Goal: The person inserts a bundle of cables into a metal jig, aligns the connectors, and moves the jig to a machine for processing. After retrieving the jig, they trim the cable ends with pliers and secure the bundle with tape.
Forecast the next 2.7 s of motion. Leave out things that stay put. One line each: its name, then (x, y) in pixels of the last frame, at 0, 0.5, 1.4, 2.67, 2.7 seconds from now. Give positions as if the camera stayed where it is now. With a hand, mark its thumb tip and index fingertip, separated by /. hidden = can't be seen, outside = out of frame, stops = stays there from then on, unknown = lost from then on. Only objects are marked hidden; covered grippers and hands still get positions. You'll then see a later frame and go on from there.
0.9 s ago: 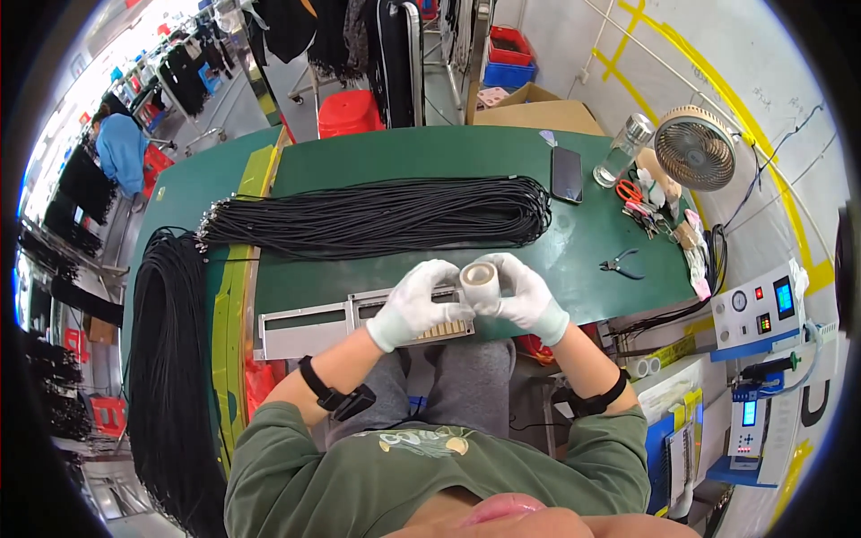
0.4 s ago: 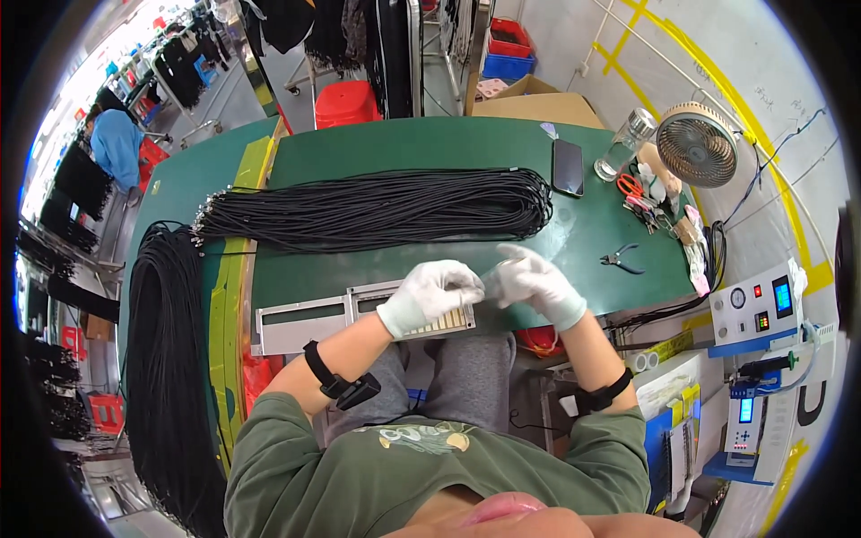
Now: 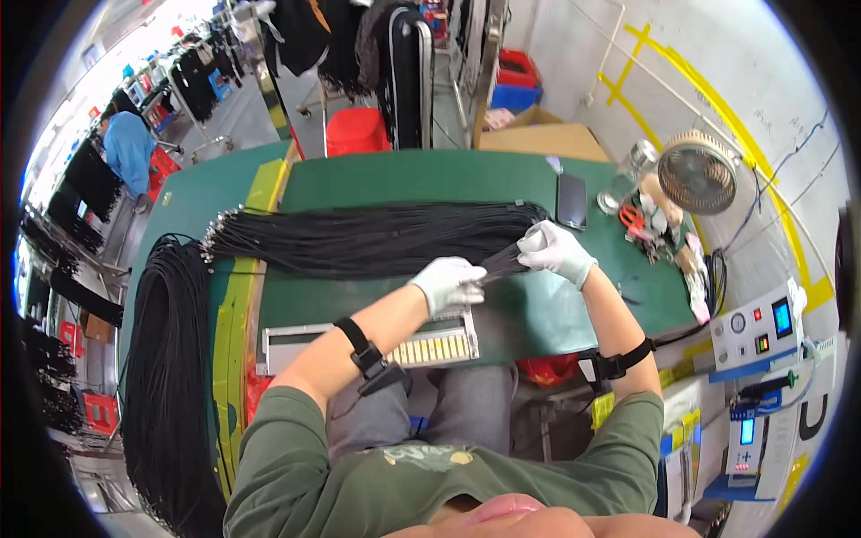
roll of clear tape: (533, 242) (490, 209) (487, 222) (488, 263) (487, 261)
bundle of black cables: (386, 239) (366, 241) (348, 228) (420, 222) (419, 222)
left hand: (482, 272)/(480, 276) (473, 237)/(480, 245) (470, 236)/(475, 241) (483, 206)/(500, 210) (481, 203)/(495, 206)
right hand: (519, 258)/(523, 235) (483, 216)/(495, 207) (477, 231)/(489, 237) (488, 271)/(464, 281) (486, 270)/(463, 280)

